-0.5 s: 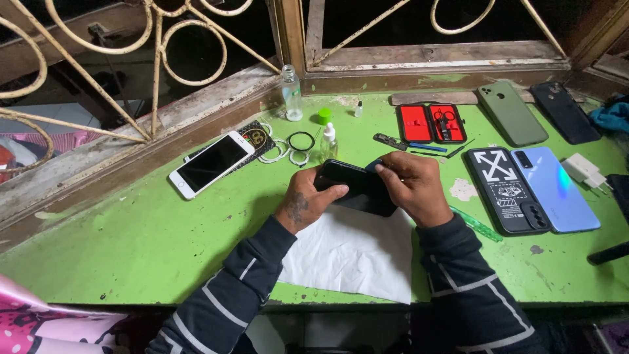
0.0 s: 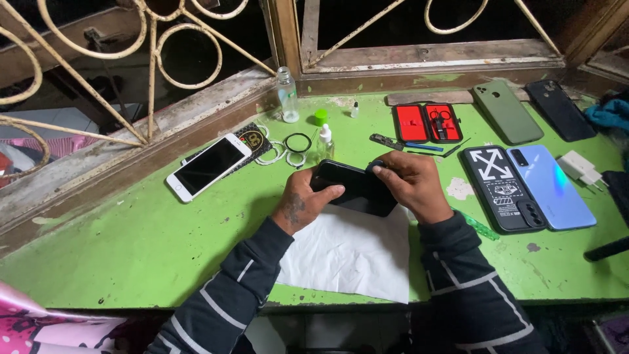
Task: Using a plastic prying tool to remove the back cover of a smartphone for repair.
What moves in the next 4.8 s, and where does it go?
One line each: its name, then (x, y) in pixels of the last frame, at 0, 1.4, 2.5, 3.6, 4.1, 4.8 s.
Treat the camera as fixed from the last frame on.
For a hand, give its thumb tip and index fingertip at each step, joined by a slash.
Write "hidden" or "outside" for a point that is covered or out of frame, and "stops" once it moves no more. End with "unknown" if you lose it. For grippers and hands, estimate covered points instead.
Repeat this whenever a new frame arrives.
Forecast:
black smartphone: (355, 188) (358, 188) (358, 187) (357, 187) (350, 172) (362, 203)
blue plastic prying pick: (374, 166) (390, 172) (405, 177) (414, 184) (380, 172) (384, 175)
left hand: (345, 187)/(340, 177) (345, 187)/(339, 177) (344, 187)/(338, 176) (344, 186)/(338, 176) (332, 176)/(329, 164) (338, 198)/(356, 193)
right hand: (378, 165)/(375, 167) (392, 171)/(386, 170) (408, 175)/(404, 177) (419, 185)/(412, 184) (388, 174)/(382, 176) (385, 174)/(389, 183)

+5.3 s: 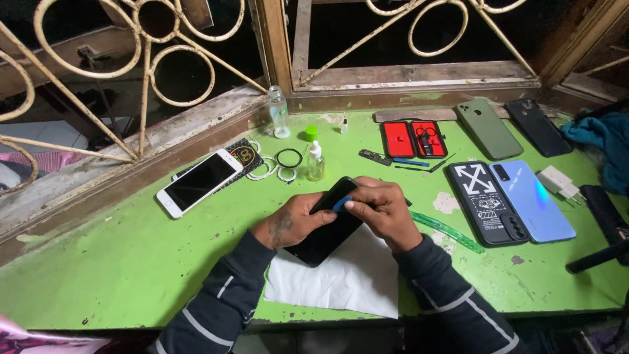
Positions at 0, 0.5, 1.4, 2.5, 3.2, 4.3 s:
black smartphone: (326, 222) (336, 214) (337, 217) (337, 218) (322, 226) (322, 241)
blue plastic prying pick: (342, 205) (369, 180) (367, 179) (368, 179) (359, 195) (360, 214)
left hand: (337, 211)/(348, 204) (336, 211)/(332, 204) (339, 213)/(333, 203) (341, 212)/(337, 204) (333, 216)/(336, 215) (334, 234)/(334, 213)
right hand: (344, 202)/(347, 210) (377, 177)/(368, 182) (372, 173)/(369, 184) (370, 175)/(371, 187) (364, 192)/(376, 204) (361, 211)/(356, 204)

